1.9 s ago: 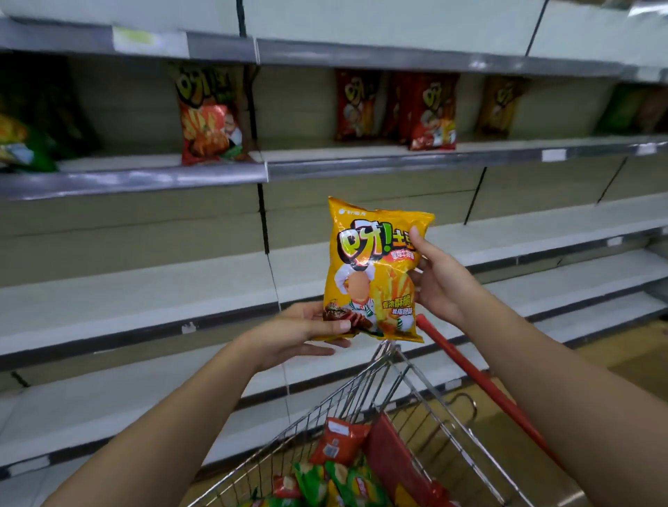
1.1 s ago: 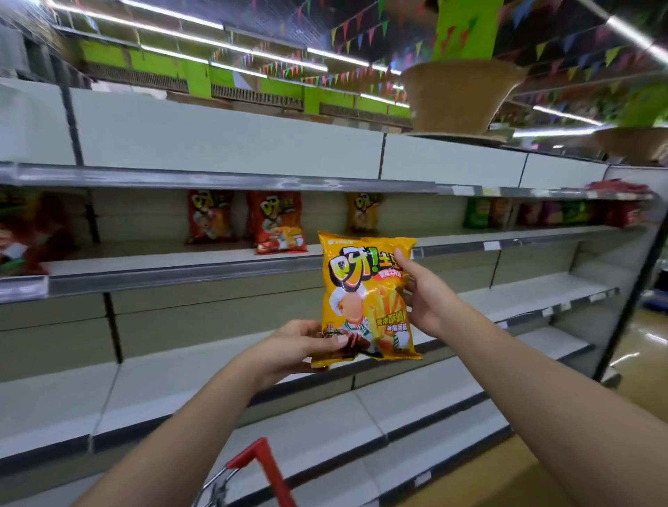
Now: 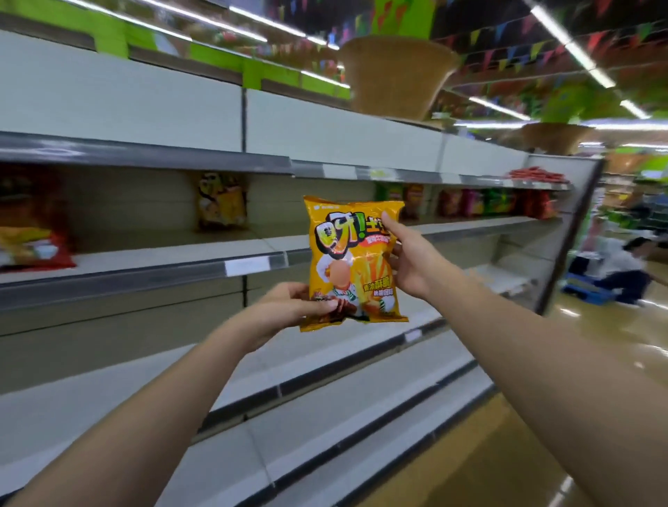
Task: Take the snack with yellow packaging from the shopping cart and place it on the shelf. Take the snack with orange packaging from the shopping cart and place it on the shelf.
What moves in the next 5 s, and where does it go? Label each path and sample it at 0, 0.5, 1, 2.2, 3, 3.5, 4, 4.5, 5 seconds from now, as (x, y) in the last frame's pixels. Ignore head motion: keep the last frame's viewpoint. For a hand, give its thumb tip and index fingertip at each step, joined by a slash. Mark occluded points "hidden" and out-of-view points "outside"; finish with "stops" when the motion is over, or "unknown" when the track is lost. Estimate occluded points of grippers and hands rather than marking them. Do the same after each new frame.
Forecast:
yellow potato snack bag: (353, 263) (241, 216) (232, 209) hidden hidden hidden hidden outside outside
left hand: (339, 307)/(335, 298) (232, 235)/(226, 241) (229, 230)/(220, 229) outside unknown
right hand: (377, 215)/(367, 233) (249, 195)/(244, 203) (244, 186)/(242, 190) outside unknown

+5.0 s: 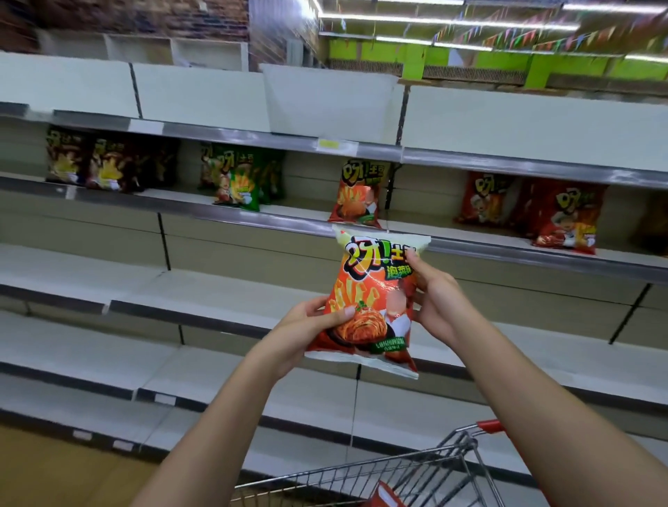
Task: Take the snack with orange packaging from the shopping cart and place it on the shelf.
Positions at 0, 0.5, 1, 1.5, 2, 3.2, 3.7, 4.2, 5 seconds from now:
orange snack bag with pale green top: (369, 301) (299, 277) (229, 240) (254, 222) (287, 192) (319, 180) stops
left hand: (359, 313)/(352, 304) (285, 293)/(284, 286) (207, 251)/(219, 248) (235, 235)/(246, 234) (274, 191)/(274, 191) (315, 187)/(312, 178) unknown
right hand: (402, 252)/(390, 262) (322, 232)/(317, 242) (254, 205)/(258, 214) (277, 187)/(289, 197) (307, 169)/(309, 176) (333, 167)/(329, 170) (303, 173)/(316, 179) (346, 348)/(351, 349) outside

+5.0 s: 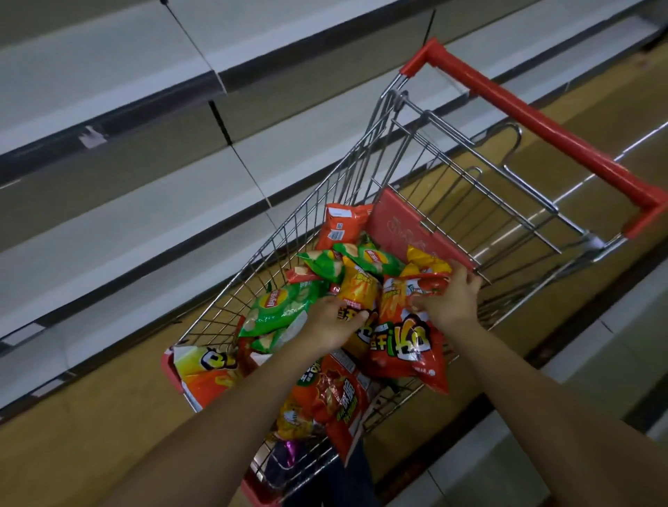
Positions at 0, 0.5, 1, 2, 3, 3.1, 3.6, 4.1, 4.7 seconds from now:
red-orange tomato snack bag: (408, 331) (404, 323) (348, 211) hidden hidden outside outside outside outside
left hand: (368, 309)/(348, 301) (397, 320)/(363, 302) (341, 234)/(320, 217) outside outside outside outside outside outside
right hand: (407, 297)/(446, 262) (396, 299)/(421, 297) (423, 227)/(425, 223) unknown

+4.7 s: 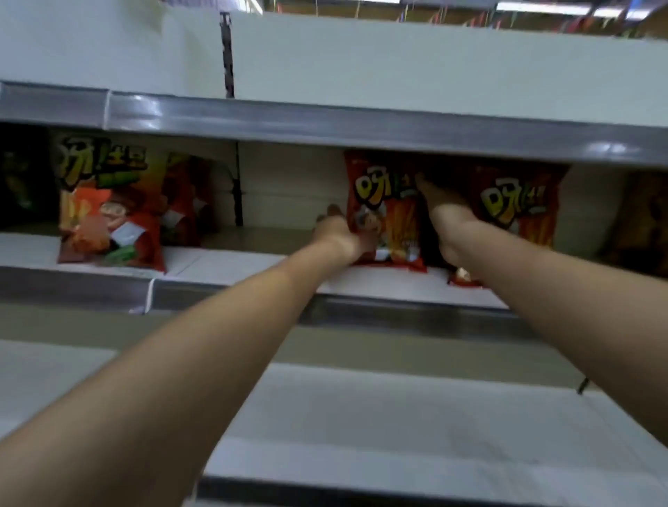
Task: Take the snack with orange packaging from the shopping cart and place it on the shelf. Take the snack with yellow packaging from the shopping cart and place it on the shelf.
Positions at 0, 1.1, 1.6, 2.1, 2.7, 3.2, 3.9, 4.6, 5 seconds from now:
left hand: (371, 245)/(345, 221) outside outside outside outside outside unknown
right hand: (414, 174)/(419, 181) outside outside outside outside outside unknown

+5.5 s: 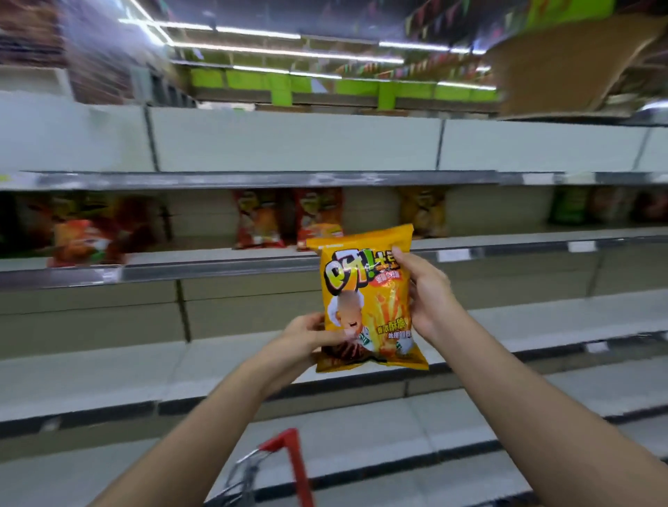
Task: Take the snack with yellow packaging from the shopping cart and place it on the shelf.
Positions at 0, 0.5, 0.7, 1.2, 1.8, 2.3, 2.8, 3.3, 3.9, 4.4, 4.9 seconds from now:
yellow potato snack bag: (367, 301) (494, 284) (478, 256) (437, 221) (433, 216) stops
yellow potato snack bag: outside outside outside outside outside outside outside outside outside (194, 479) (374, 307)
left hand: (359, 340)/(356, 324) (487, 302)/(476, 295) (474, 269)/(463, 266) (434, 227)/(417, 227) (429, 229)/(410, 227) (293, 503)/(310, 497) outside outside outside outside/(183, 506) (373, 320)/(360, 317)
right hand: (388, 252)/(386, 256) (514, 246)/(509, 246) (498, 224)/(493, 226) (449, 197)/(450, 198) (464, 201)/(462, 198) (320, 391)/(318, 386) outside outside outside (205, 418)/(206, 435) (383, 267)/(379, 274)

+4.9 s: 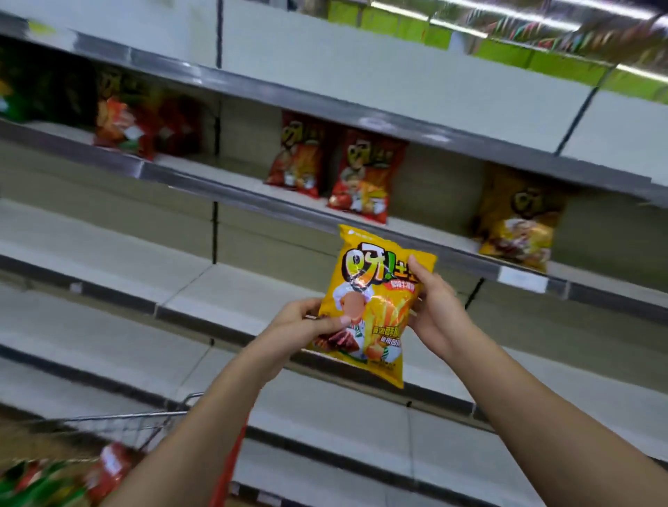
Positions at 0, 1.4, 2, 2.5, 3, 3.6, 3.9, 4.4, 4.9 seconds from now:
yellow potato snack bag: (371, 305) (442, 189) (443, 191) (443, 193) hidden hidden hidden hidden hidden
yellow potato snack bag: outside outside outside outside outside outside outside (7, 468) (58, 408)
left hand: (354, 323)/(348, 311) (432, 199)/(420, 195) unknown
right hand: (404, 260)/(401, 267) (457, 167)/(452, 173) unknown

